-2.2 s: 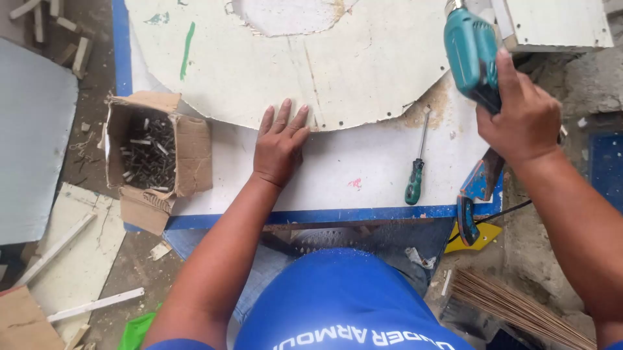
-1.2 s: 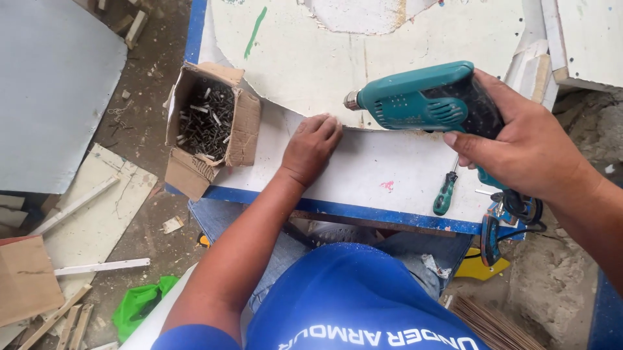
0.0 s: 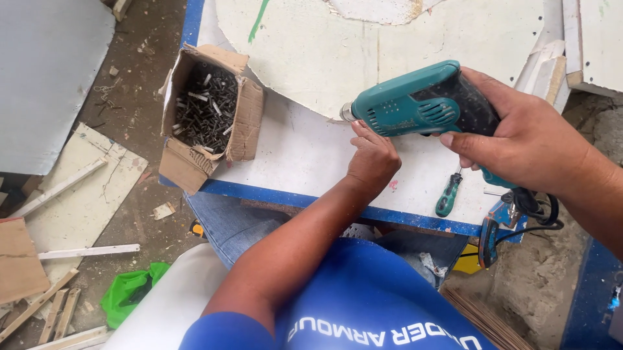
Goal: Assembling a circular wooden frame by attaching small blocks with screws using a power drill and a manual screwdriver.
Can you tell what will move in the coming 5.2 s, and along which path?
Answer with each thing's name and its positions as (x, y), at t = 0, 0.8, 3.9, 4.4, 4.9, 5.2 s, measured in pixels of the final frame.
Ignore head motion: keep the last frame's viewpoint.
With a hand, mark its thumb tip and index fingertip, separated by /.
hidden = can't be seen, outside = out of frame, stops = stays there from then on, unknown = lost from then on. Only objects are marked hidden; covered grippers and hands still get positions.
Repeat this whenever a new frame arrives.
teal power drill: (433, 109) (391, 78) outside (516, 10) (487, 37) (487, 37)
right hand: (445, 139)/(436, 81) (415, 99)/(388, 47) (599, 95)/(614, 72) (522, 45)/outside (528, 57)/(541, 10) (382, 66)/(379, 28)

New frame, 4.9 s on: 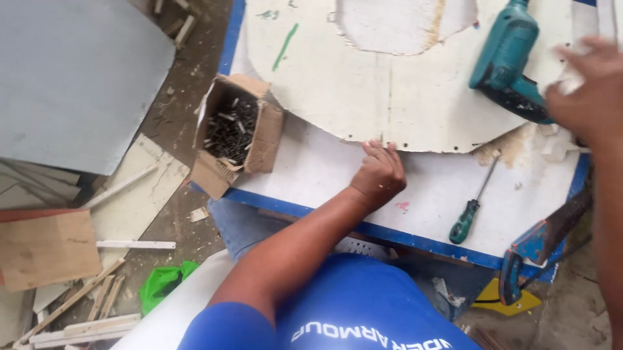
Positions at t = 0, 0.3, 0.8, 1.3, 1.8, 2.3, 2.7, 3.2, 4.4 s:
left hand: (387, 153)/(390, 145) (381, 159)/(383, 144) (379, 158)/(387, 145) stops
right hand: (545, 86)/(556, 41) (376, 96)/(369, 64) (228, 128)/(222, 130) (229, 135)/(229, 139) (227, 136)/(228, 142) (227, 137)/(224, 139) (226, 124)/(220, 123) (403, 133)/(401, 130) (388, 135)/(398, 142)

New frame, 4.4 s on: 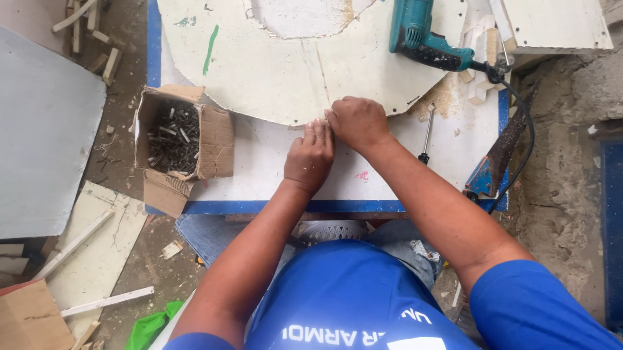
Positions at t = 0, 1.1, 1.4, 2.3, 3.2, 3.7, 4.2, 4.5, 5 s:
green-handled screwdriver: (424, 156) (424, 156) (424, 156) (442, 111) (375, 99) (359, 92) (350, 86) (349, 84) (355, 88)
right hand: (331, 113)/(341, 117) (332, 113)/(341, 119) (367, 107)/(370, 118) (489, 126)/(502, 112) (397, 90)/(399, 74) (370, 87)/(360, 37) (353, 66)/(345, 28) (358, 58)/(354, 31) (358, 74)/(356, 42)

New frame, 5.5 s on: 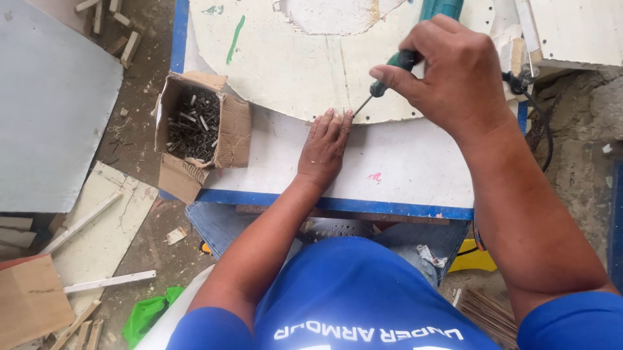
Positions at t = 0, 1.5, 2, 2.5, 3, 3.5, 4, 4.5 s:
right hand: (375, 71)/(401, 49) (378, 74)/(380, 37) (378, 76)/(384, 54) (367, 93)/(368, 61) (371, 80)/(381, 39) (378, 80)/(399, 56) (381, 87)/(389, 60) (395, 77)/(403, 54)

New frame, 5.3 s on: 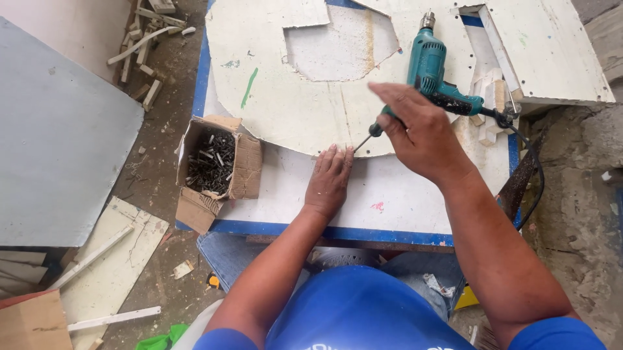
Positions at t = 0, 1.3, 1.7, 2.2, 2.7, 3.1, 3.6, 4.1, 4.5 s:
green-handled screwdriver: (377, 129) (374, 134) (375, 135) (373, 128) (380, 120) (378, 129) (376, 130) (368, 125) (381, 117)
right hand: (376, 112)/(370, 90) (372, 130)/(385, 110) (375, 135)/(372, 111) (373, 122)/(377, 93) (375, 108)/(392, 89) (376, 114)/(398, 104) (376, 124)/(380, 102) (379, 113)/(371, 91) (382, 97)/(405, 83)

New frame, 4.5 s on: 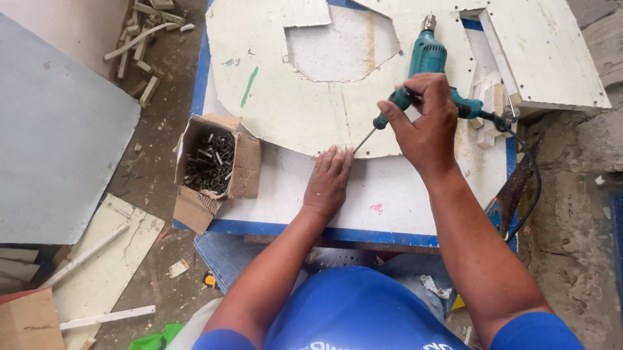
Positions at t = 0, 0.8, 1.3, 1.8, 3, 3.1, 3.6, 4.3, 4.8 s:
green-handled screwdriver: (382, 121) (375, 130) (380, 131) (375, 132) (379, 134) (377, 138) (383, 135) (376, 129) (377, 130)
right hand: (382, 101)/(406, 87) (395, 117)/(388, 85) (383, 115)/(395, 100) (383, 117)/(385, 101) (392, 118)/(388, 109) (393, 132)/(382, 115) (373, 122)/(398, 109) (372, 117)/(398, 104) (390, 118)/(384, 101)

